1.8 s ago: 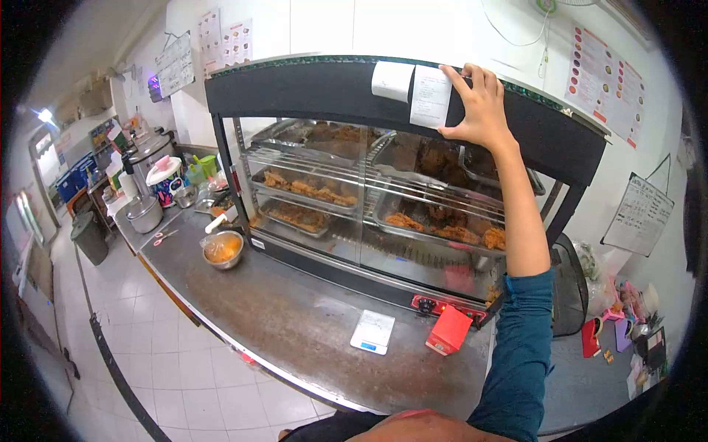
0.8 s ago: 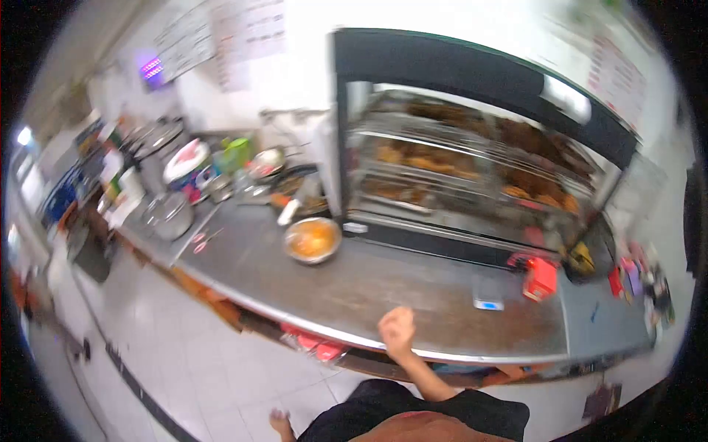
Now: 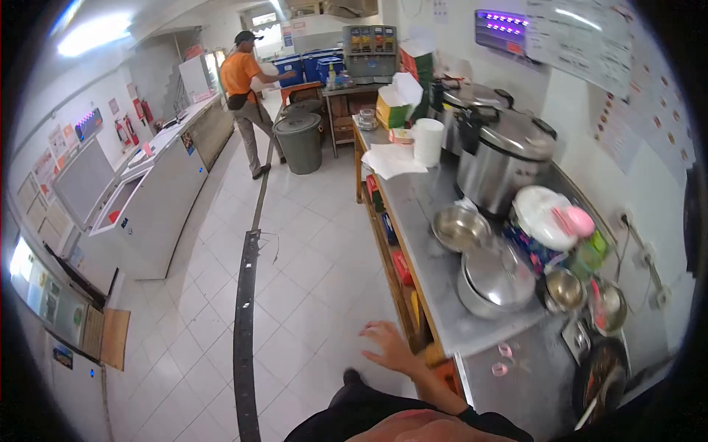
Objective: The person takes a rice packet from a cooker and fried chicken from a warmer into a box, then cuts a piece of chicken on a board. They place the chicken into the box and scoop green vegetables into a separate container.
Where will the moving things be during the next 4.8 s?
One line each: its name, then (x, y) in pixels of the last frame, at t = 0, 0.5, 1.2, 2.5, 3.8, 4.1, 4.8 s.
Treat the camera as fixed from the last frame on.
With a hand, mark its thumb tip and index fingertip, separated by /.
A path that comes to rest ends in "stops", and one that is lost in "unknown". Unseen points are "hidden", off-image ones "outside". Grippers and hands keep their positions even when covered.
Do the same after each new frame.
white takeaway box: (396, 105) (396, 105) (396, 105) (396, 99) (435, 180) stops
steel rice cooker lid: (473, 95) (473, 95) (473, 95) (473, 95) (473, 96) (472, 99) (486, 70)
left hand: (297, 343)/(292, 340) (288, 227)/(285, 230) (371, 93)/(370, 91) (394, 93)/(396, 94) (451, 80)/(450, 80) (452, 81)/(451, 78) (466, 39)/(470, 41)
right hand: (364, 348)/(364, 333) (285, 173)/(290, 173) (343, 107)/(345, 101) (404, 108)/(408, 108) (430, 138)/(437, 142) (419, 77)/(418, 74) (476, 114)/(479, 112)

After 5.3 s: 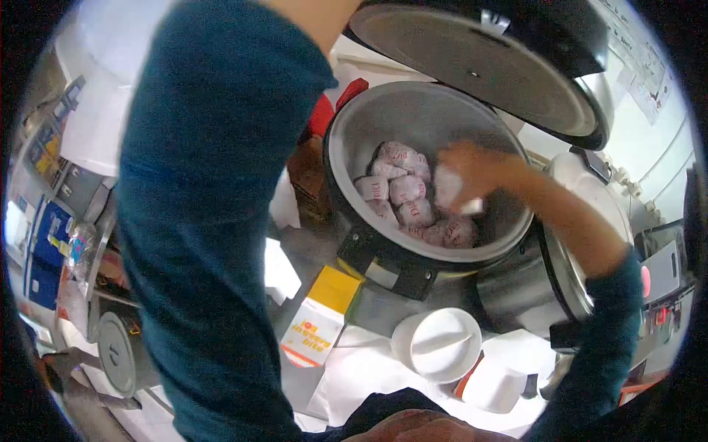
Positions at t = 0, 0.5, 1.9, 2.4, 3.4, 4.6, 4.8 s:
white takeaway box: (503, 373) (503, 373) (503, 373) (503, 373) (503, 373) (508, 372) (557, 400)
wrapped rice packet: (454, 190) (519, 397) (478, 379) stops
steel rice cooker lid: (481, 61) (442, 166) (442, 154) stops
brown kraft container: hidden hidden hidden hidden (329, 37) outside (602, 435)
left hand: (551, 20)/(542, 24) (422, 261)/(443, 212) (306, 189)/(311, 180) (309, 170)/(309, 160) (367, 2)/outside (479, 377)/(469, 374) (535, 405)/(524, 403)
right hand: (459, 215)/(445, 168) (513, 411)/(527, 383) (301, 225)/(314, 199) (303, 217)/(304, 186) (327, 380)/(321, 361) unknown

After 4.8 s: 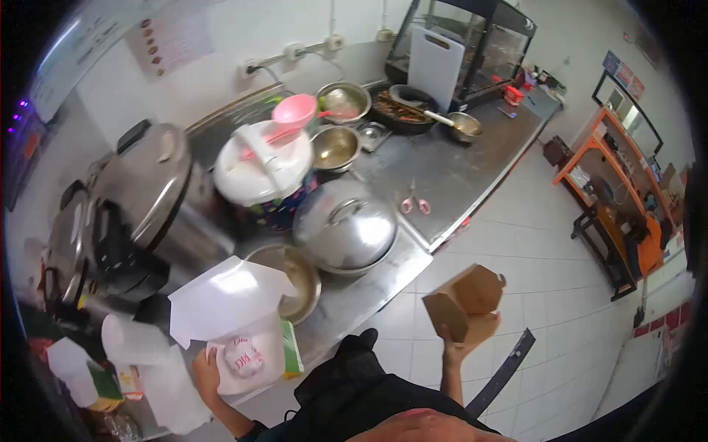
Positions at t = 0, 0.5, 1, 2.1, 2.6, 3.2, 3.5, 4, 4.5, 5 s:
white takeaway box: (241, 329) (466, 151) (510, 138) (491, 111) stops
brown kraft container: (465, 304) (552, 249) (552, 187) hidden (515, 114) stops
left hand: (211, 347)/(211, 350) (446, 155)/(442, 160) (499, 142)/(494, 140) unknown
right hand: (442, 325)/(499, 316) (539, 244)/(572, 251) (549, 182)/(569, 184) unknown

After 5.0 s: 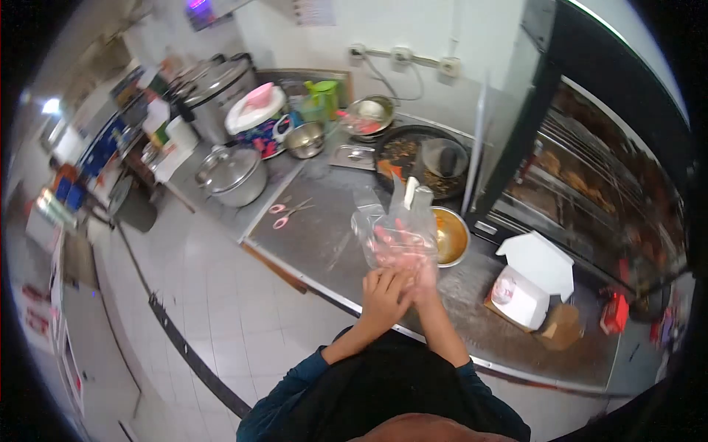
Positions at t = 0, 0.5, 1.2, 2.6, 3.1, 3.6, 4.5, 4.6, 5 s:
sliding glass door: (553, 177) (553, 177) (553, 177) (590, 180) (593, 178) (586, 177) (620, 212) (623, 218) (633, 231)
left hand: (409, 287)/(410, 278) (453, 334)/(462, 329) (492, 383)/(496, 384) (517, 169)/(517, 165) (522, 169)/(523, 169) (519, 169)/(517, 167) (598, 216)/(596, 216) (604, 220)/(602, 221) (621, 236)/(619, 237)
right hand: (420, 238)/(398, 221) (468, 270)/(464, 251) (587, 314)/(578, 278) unknown

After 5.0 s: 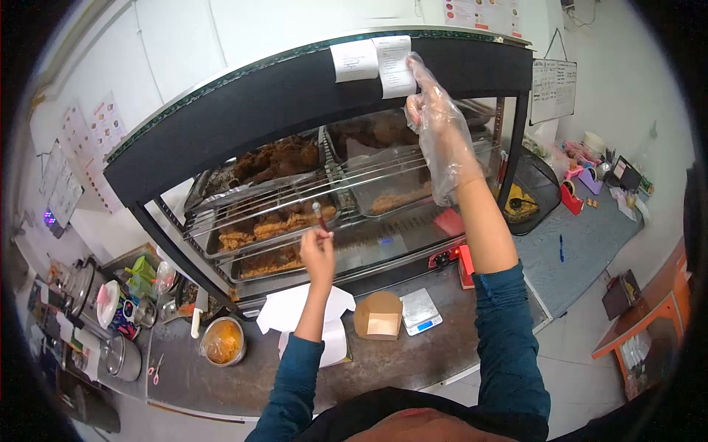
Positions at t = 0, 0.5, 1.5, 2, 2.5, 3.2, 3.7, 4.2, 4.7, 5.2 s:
white takeaway box: (321, 329) (321, 329) (321, 329) (321, 329) (321, 329) (321, 329) (321, 329) (321, 329) (308, 330) (297, 333)
fried chicken piece: hidden (203, 244) (214, 240) (267, 256) (307, 325) stops
fried chicken piece: hidden hidden hidden (233, 234) (233, 234) (224, 240) (247, 290) (295, 339) (311, 340) (311, 350)
left hand: (330, 234)/(326, 238) (335, 332)/(336, 325) (264, 373)/(265, 371) (262, 376)/(263, 374) (268, 369)/(269, 366) (256, 390)/(256, 387) (260, 382)/(262, 379) (279, 372)/(280, 368) (291, 362)/(280, 344) (280, 365)/(270, 345)
right hand: (423, 72)/(408, 69) (307, 207)/(298, 191) (219, 238)/(225, 231) (281, 266)/(281, 255) (319, 323)/(311, 322) (228, 248)/(233, 224) (258, 297)/(246, 279) (313, 326)/(322, 323) (309, 344)/(315, 330) (305, 327)/(311, 323)

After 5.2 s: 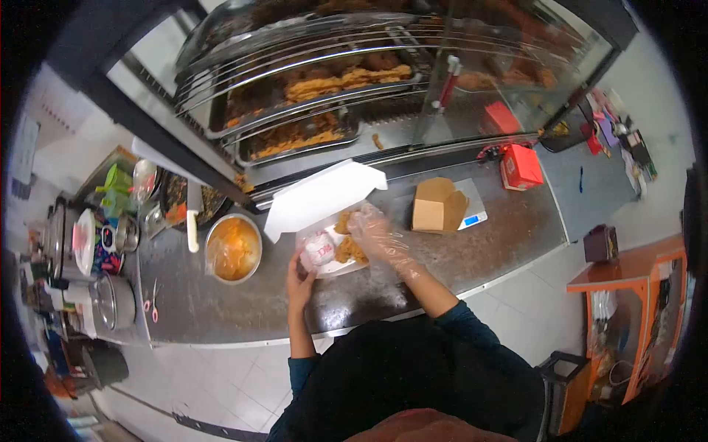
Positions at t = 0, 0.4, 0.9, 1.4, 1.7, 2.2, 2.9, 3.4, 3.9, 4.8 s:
sliding glass door: (503, 77) (503, 77) (503, 77) (503, 77) (503, 77) (512, 76) (509, 64) stops
large fried chicken piece: hidden hidden hidden hidden hidden hidden (240, 14) (224, 29) outside (279, 258)
white cutting board: (166, 160) (166, 160) (166, 160) (166, 160) (166, 160) (166, 160) (166, 160) (166, 160) (186, 158) (75, 308)
left hand: (315, 272)/(300, 247) (305, 260)/(293, 247) (433, 270)/(434, 266) (401, 279)/(400, 273) (361, 299)/(359, 292) (328, 307)/(327, 302) (246, 325)/(246, 321) (196, 291)/(197, 289) (153, 105)/(160, 103) unknown
right hand: (355, 222)/(360, 214) (490, 223)/(494, 224) (465, 246)/(465, 234) (478, 234)/(475, 226) (456, 171)/(452, 158) (455, 114)/(454, 101) (258, 2)/outside (186, 8)/outside outside (285, 262)/(266, 230)

